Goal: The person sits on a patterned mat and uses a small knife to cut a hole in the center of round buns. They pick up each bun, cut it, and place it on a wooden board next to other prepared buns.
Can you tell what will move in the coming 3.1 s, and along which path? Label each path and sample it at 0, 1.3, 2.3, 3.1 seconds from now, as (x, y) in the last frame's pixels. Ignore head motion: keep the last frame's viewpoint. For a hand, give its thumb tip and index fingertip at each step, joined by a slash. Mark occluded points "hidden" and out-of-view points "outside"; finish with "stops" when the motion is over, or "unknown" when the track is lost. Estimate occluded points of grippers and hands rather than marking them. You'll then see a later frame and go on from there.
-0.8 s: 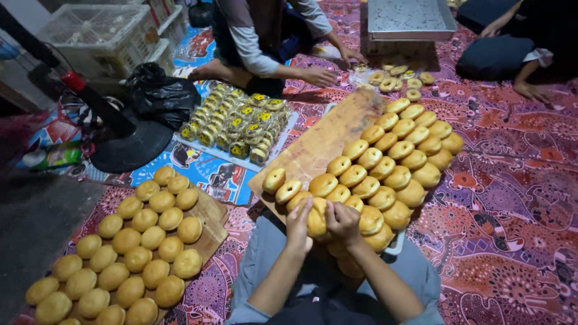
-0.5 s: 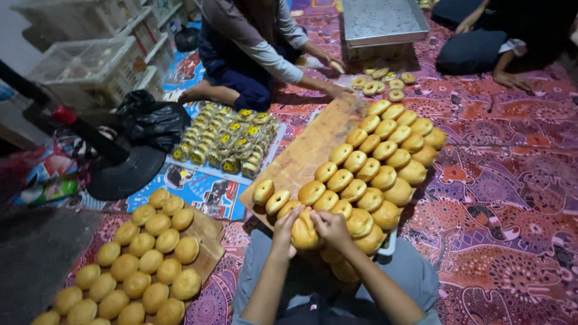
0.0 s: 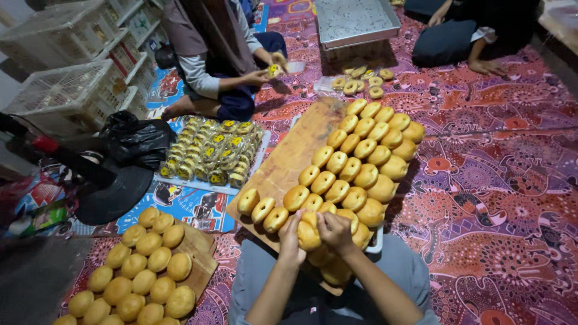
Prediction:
round golden bun: (309, 232) (299, 232) (244, 233) (243, 199)
small knife: hidden (318, 223) (253, 222) (266, 171)
left hand: (298, 213)/(304, 209) (287, 217)/(294, 211) (254, 234)/(236, 218) (247, 209)/(241, 190)
right hand: (317, 215)/(321, 221) (310, 215)/(312, 222) (248, 215)/(252, 217) (261, 209)/(267, 183)

